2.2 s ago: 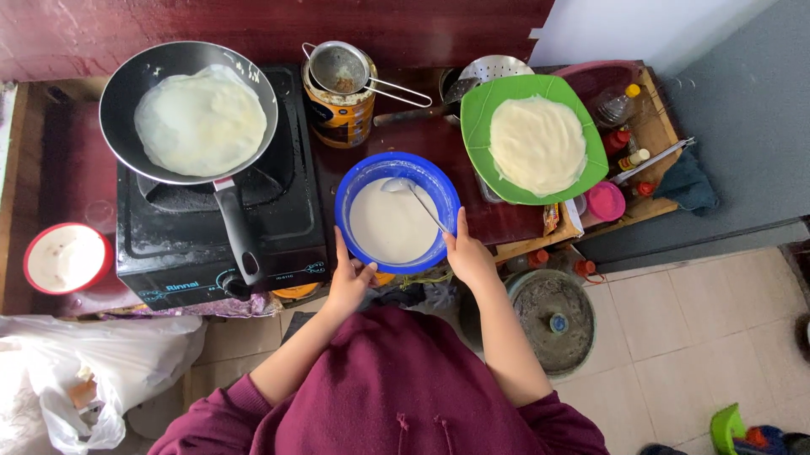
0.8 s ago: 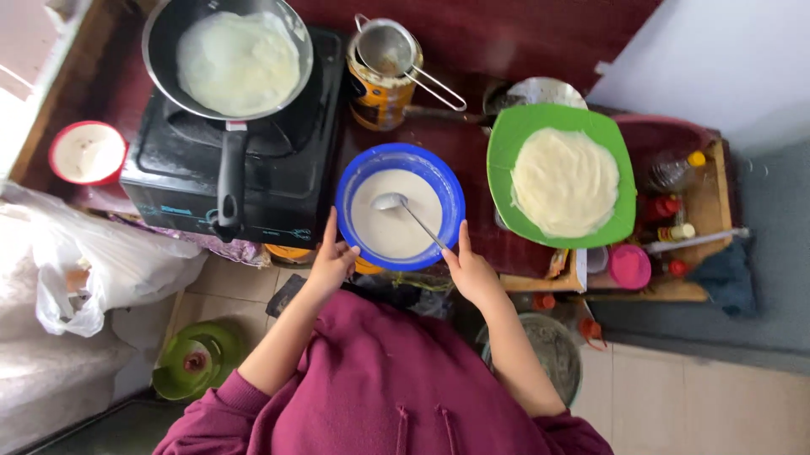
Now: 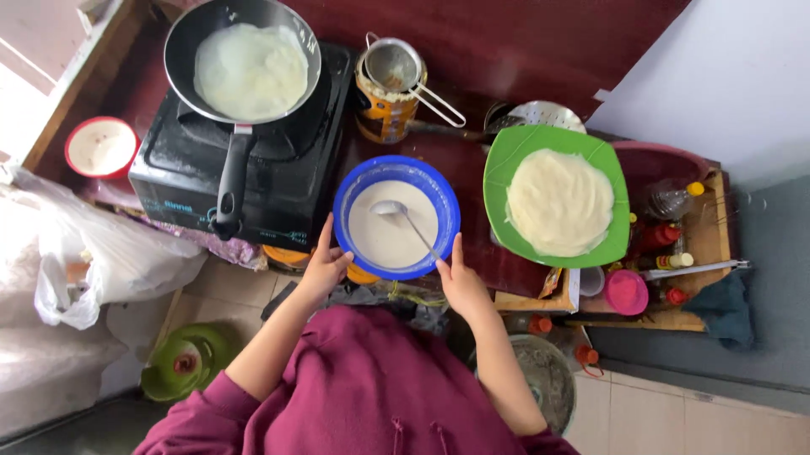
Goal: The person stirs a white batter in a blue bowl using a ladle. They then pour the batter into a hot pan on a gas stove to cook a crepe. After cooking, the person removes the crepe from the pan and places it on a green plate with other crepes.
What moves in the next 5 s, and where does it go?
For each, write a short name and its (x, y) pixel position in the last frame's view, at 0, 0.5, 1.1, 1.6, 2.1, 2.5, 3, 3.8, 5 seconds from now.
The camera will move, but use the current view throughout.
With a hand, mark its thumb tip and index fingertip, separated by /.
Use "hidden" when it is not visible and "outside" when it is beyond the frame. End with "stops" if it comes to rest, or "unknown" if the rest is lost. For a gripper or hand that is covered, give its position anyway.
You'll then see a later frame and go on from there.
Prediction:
metal ladle: (410, 221) (410, 221) (410, 221) (410, 221) (410, 221) (434, 209) (408, 212) (387, 237) (385, 243)
right hand: (436, 263)/(458, 233) (437, 260)/(459, 232) (436, 261)/(457, 233) (433, 259)/(455, 232) (430, 256)/(455, 231) (447, 263)/(451, 244) (425, 244)/(424, 232) (422, 274)/(413, 259) (418, 269)/(424, 260)

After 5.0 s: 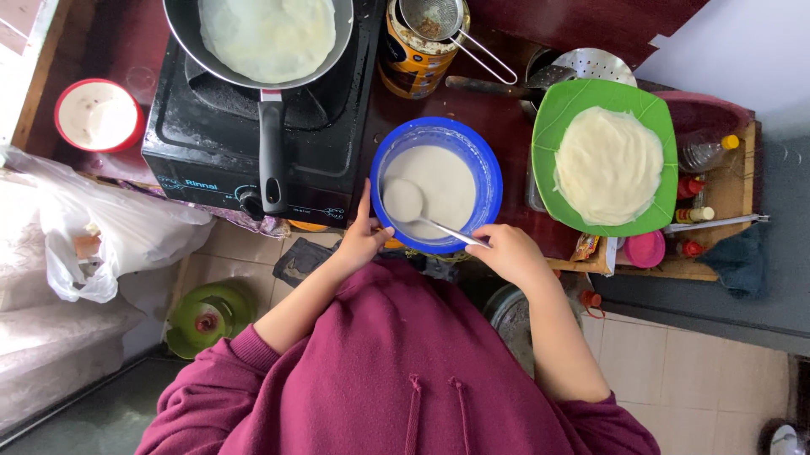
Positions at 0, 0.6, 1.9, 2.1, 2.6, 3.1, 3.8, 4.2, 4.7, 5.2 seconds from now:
metal ladle: (430, 222) (473, 176) (426, 196) (441, 173) (463, 223) (457, 175) (432, 182) (445, 225) (435, 175) (480, 207)
right hand: (467, 249)/(470, 237) (497, 225)/(503, 218) (461, 238)/(455, 225) (472, 220)/(464, 203) (506, 231)/(497, 237) (484, 227)/(485, 211) (463, 222)/(459, 216) (487, 252)/(480, 252) (464, 218)/(459, 205) (523, 225)/(518, 240)

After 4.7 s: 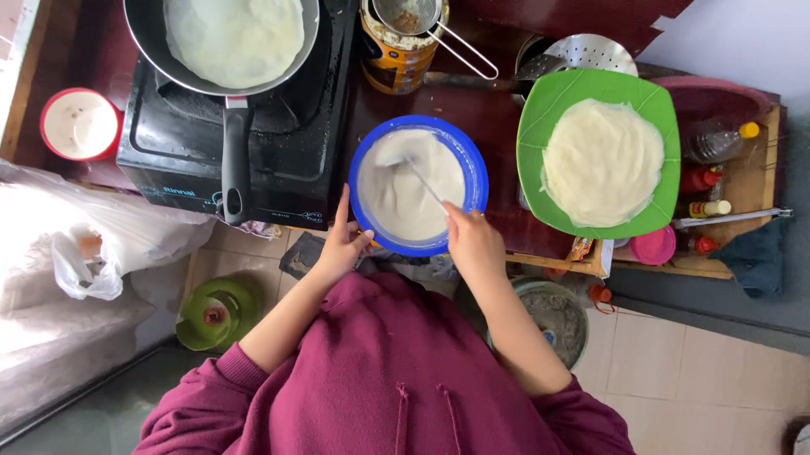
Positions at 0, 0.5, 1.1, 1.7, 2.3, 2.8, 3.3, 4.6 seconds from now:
metal ladle: (418, 176) (463, 209) (431, 213) stops
black and red frying pan: (221, 20) (221, 20) (221, 20) outside (696, 92) (784, 147) (596, 151) (653, 132)
thin pale crepe: (234, 34) (234, 34) (234, 34) (282, 6) (703, 105) outside hidden (590, 185)
left hand: (371, 235)/(345, 189) (375, 232)/(349, 190) (214, 210)/(252, 193) (308, 201)/(301, 178) (481, 293)/(493, 283) (370, 239)/(387, 222) (343, 235)/(358, 220) (335, 240)/(351, 223)
right hand: (448, 221)/(444, 207) (508, 228)/(504, 243) (468, 241)/(477, 220) (468, 233)/(473, 205) (542, 233)/(541, 209) (643, 257)/(648, 259) (580, 254)/(618, 242) (624, 252)/(664, 237)

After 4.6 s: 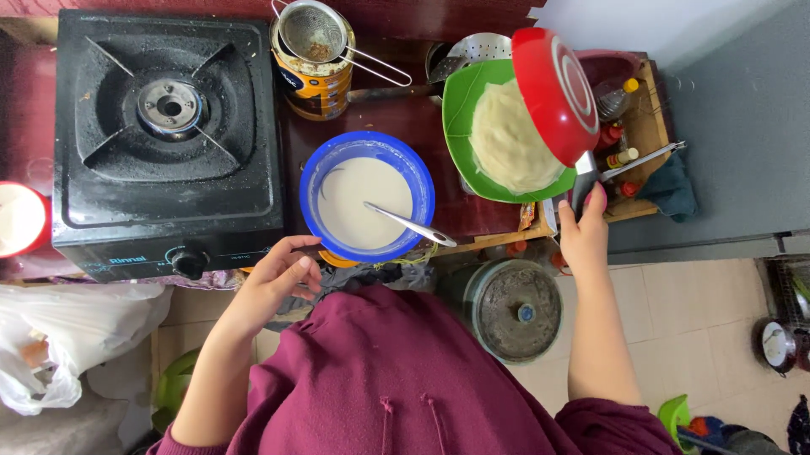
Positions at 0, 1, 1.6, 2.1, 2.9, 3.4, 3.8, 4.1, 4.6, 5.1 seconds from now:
metal ladle: (395, 217) (395, 217) (397, 216) (394, 187) (388, 207) (401, 201) (403, 202) (415, 199) (416, 197) (417, 189)
black and red frying pan: (557, 99) (588, 66) (207, 70) (116, 108) (135, 120) (135, 117) (166, 126) (205, 142) (209, 140) (188, 151)
left hand: (307, 260)/(319, 242) (440, 291)/(440, 251) (297, 261)/(287, 246) (236, 281)/(241, 268) (234, 291)/(233, 278) (229, 288)/(229, 277) (224, 303)/(226, 303) (239, 318)/(242, 313) (243, 313)/(248, 307) (243, 319)/(248, 306)
right hand: (565, 204)/(592, 182) (486, 222)/(475, 205) (432, 248)/(442, 215) (427, 208)/(423, 200) (415, 213)/(420, 211) (434, 213)/(442, 210) (452, 210)/(457, 209) (469, 203)/(477, 200) (467, 202)/(475, 199) (476, 191)/(487, 192)

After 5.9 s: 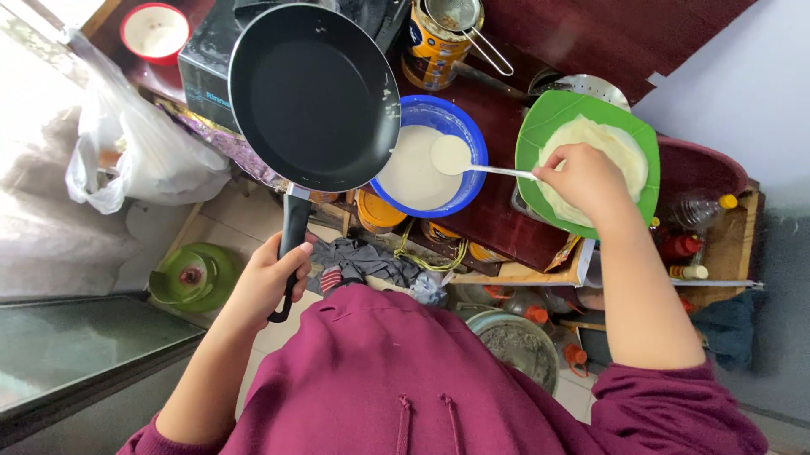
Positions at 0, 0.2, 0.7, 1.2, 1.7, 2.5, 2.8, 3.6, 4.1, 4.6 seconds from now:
metal ladle: (481, 168) (486, 161) (487, 136) (436, 106) (428, 78) (470, 66) (462, 81) (416, 100) (440, 76) (442, 67)
black and red frying pan: (314, 99) (316, 106) (351, 111) (411, 117) (363, 108) (436, 67) (417, 90) (389, 85) (354, 93) (360, 101)
left hand: (310, 245)/(315, 243) (313, 249)/(317, 248) (339, 235)/(329, 243) (388, 228)/(381, 231) (342, 237)/(335, 241) (408, 209)/(421, 205) (406, 221)/(402, 215) (378, 219)/(373, 217) (358, 209)/(343, 216) (342, 228)/(360, 221)
right hand: (535, 178)/(546, 180) (543, 168)/(554, 169) (558, 135)/(571, 141) (497, 84)/(516, 84) (495, 62)/(514, 65) (567, 51)/(597, 55) (548, 63)/(574, 61) (486, 74)/(508, 69) (521, 65)/(545, 67) (531, 58)/(557, 56)

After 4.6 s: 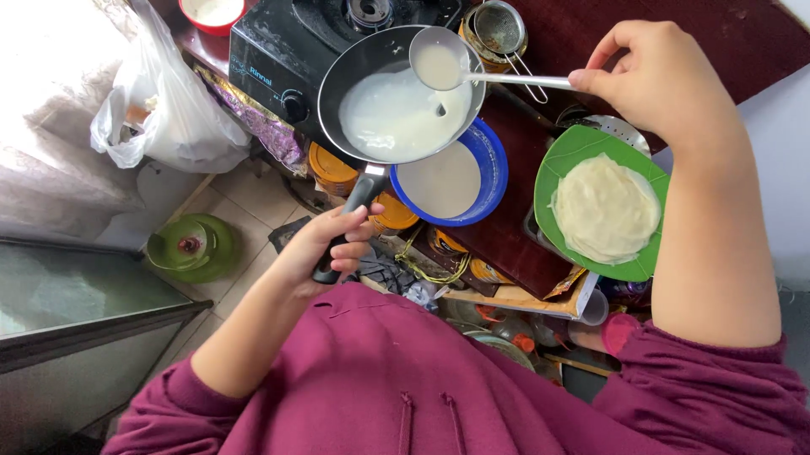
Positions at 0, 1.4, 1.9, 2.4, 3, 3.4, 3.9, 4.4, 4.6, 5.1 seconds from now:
metal ladle: (485, 77) (484, 89) (471, 101) (466, 79) (474, 75) (479, 70) (461, 99) (451, 116) (455, 116) (466, 102)
black and red frying pan: (401, 95) (384, 76) (377, 80) (369, 90) (394, 131) (396, 131) (372, 144) (367, 154) (378, 158) (403, 160)
left hand: (361, 213)/(378, 210) (374, 224)/(379, 213) (374, 226)/(377, 215) (369, 233)/(371, 225) (371, 250)/(383, 247) (369, 239)/(385, 240) (365, 242)/(373, 250) (356, 240)/(374, 255) (355, 239)/(381, 249) (372, 255)/(392, 253)
right hand: (571, 83)/(595, 85) (571, 93)/(592, 93) (547, 101)/(566, 98) (550, 82)/(571, 75) (548, 78)/(572, 67) (553, 75)/(576, 64) (537, 101)/(556, 97) (526, 117)/(543, 110) (530, 116)/(548, 109) (542, 103)/(560, 93)

